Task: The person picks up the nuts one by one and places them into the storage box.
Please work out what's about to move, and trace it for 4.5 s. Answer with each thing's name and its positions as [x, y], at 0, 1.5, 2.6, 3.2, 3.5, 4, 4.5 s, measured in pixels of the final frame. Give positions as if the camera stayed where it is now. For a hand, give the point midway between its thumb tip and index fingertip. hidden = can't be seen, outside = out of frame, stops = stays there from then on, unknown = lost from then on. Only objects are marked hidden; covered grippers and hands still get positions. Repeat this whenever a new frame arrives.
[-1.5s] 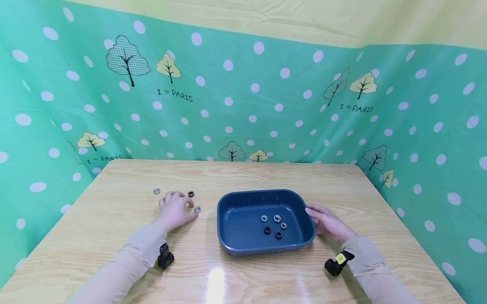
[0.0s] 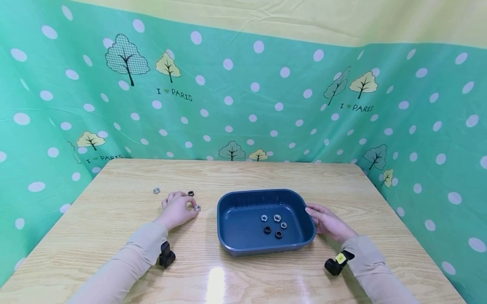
silver hex nut: [198, 208] [198, 200] [200, 195] [214, 193] [222, 191] [239, 188] [255, 181]
left hand: [192, 213] [193, 204] [195, 200] [209, 197] [217, 195] [235, 192] [251, 185]

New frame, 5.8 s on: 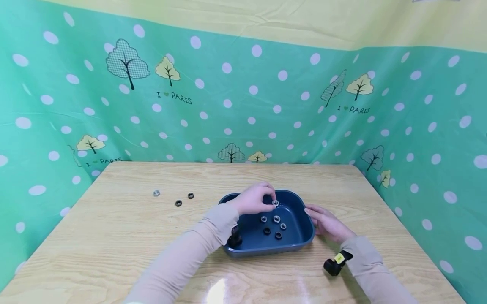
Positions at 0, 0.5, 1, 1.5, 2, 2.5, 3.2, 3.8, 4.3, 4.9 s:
silver hex nut: [275, 203] [275, 218] [274, 222] stops
left hand: [273, 206] [271, 221] [270, 226] [272, 228] [271, 228] [273, 227] [275, 212] [276, 205] [272, 198] [257, 189]

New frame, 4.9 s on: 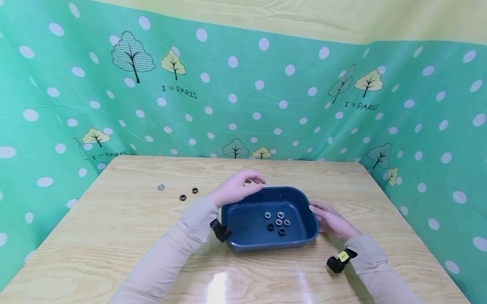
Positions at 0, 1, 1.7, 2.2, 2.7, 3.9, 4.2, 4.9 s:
left hand: [262, 186] [230, 202] [204, 197] [186, 195] [179, 198] stops

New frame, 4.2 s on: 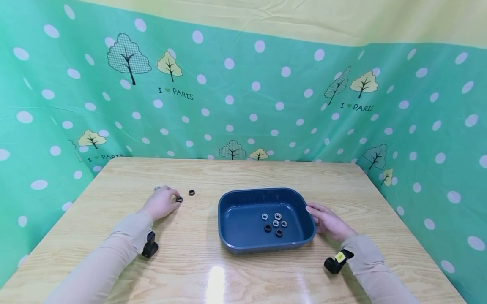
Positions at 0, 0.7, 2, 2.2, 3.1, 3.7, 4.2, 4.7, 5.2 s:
black hex nut: [180, 199] [180, 200] [179, 195] [179, 195] [181, 190] [190, 184] [210, 179] [224, 175] [243, 168]
left hand: [175, 202] [175, 202] [174, 197] [174, 197] [175, 191] [186, 185] [205, 181] [220, 177] [240, 171]

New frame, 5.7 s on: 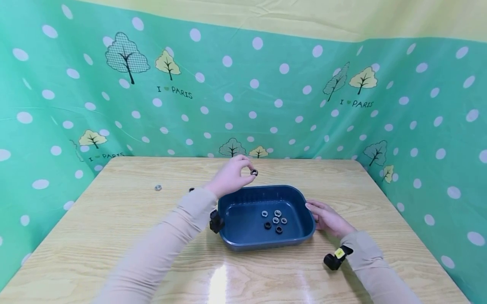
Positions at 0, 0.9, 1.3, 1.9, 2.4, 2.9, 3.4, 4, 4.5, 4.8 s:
black hex nut: [254, 172] [267, 184] [268, 189] [266, 205] [262, 211] [258, 214] stops
left hand: [251, 175] [265, 187] [266, 193] [264, 209] [258, 214] [254, 217] [252, 218] [253, 219] [262, 212] [265, 205]

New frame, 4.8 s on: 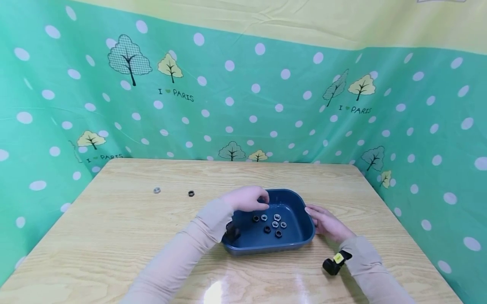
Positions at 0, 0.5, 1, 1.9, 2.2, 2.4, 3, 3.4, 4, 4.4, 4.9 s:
left hand: [266, 208] [255, 200] [243, 198] [211, 193] [205, 197] [199, 198] [189, 195] stops

